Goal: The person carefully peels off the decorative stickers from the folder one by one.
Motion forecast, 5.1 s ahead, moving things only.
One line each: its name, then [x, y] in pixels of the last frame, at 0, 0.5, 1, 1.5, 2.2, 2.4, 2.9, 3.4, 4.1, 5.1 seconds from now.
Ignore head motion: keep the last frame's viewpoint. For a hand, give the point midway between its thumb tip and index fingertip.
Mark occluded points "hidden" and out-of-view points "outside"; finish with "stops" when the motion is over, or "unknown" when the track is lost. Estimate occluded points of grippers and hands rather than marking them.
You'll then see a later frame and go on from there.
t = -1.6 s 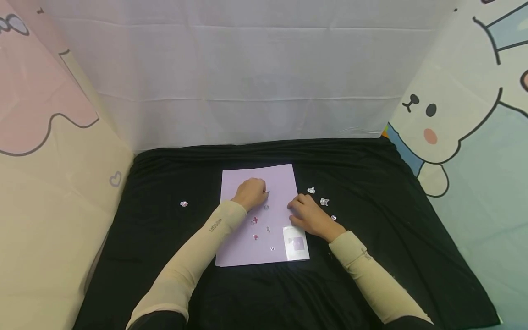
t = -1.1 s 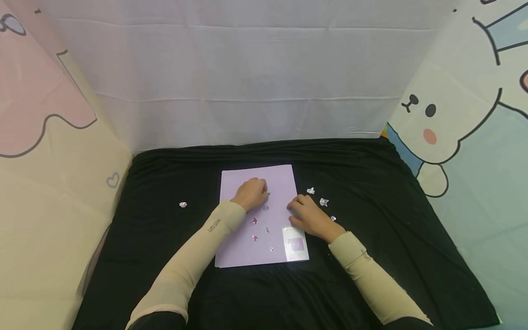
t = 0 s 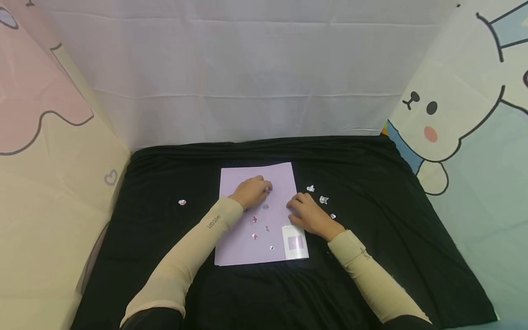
small gray-white character sticker: [269, 191] [269, 192] [269, 191] [268, 193] [227, 196] [215, 197] [202, 200] stops
left hand: [268, 190] [268, 194] [269, 192] [267, 192] [234, 192] [213, 194] [197, 198] [218, 196] [248, 201] [249, 204]

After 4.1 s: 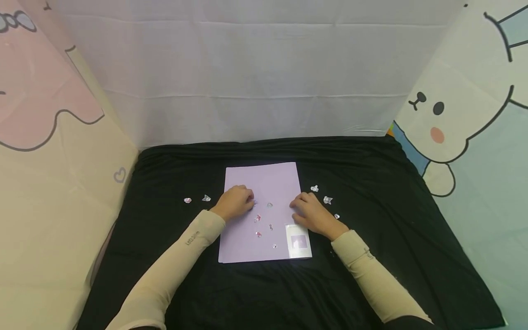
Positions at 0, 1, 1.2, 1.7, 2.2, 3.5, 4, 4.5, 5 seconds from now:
large purple character sticker: [255, 203] [254, 203] [254, 203] [248, 203] [208, 213] [192, 218] stops
left hand: [252, 200] [253, 203] [253, 200] [245, 196] [205, 207] [194, 208] [238, 199] [268, 202] [270, 203]

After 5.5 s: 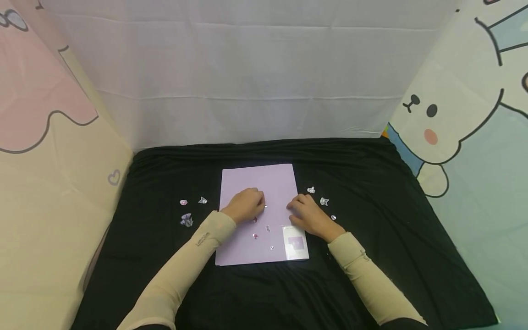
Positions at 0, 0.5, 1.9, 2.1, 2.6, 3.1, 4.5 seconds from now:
round lilac sticker: [265, 206] [227, 209] hidden hidden [207, 214] stops
left hand: [261, 204] [223, 207] [219, 210] [230, 210] [248, 213] [251, 215] [249, 219]

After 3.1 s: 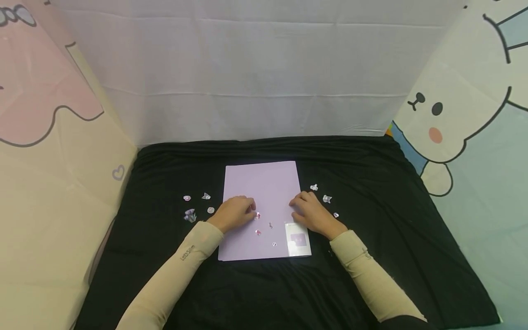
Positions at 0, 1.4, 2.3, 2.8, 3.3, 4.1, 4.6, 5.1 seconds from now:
pink and white character sticker: [257, 215] [256, 216] [203, 228] [205, 228] [204, 229] stops
left hand: [253, 211] [252, 216] [196, 230] [201, 227] [227, 220] [267, 221] stops

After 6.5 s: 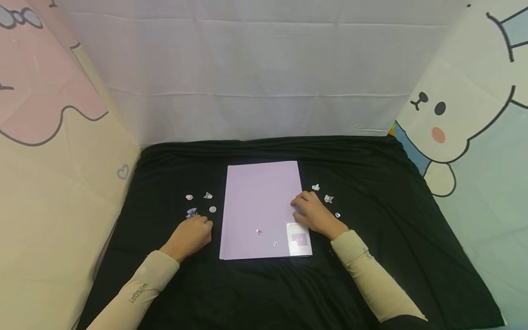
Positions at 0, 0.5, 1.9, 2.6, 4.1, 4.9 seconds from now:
small round pink sticker: [259, 231] [259, 231] [259, 232] [260, 233] hidden [213, 227]
left hand: [207, 230] [191, 240] [255, 228] [256, 230] [224, 226] [201, 226]

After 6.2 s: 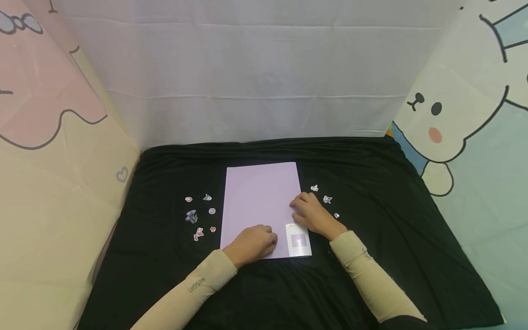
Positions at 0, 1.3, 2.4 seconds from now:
left hand: [273, 243] [270, 244] [214, 239]

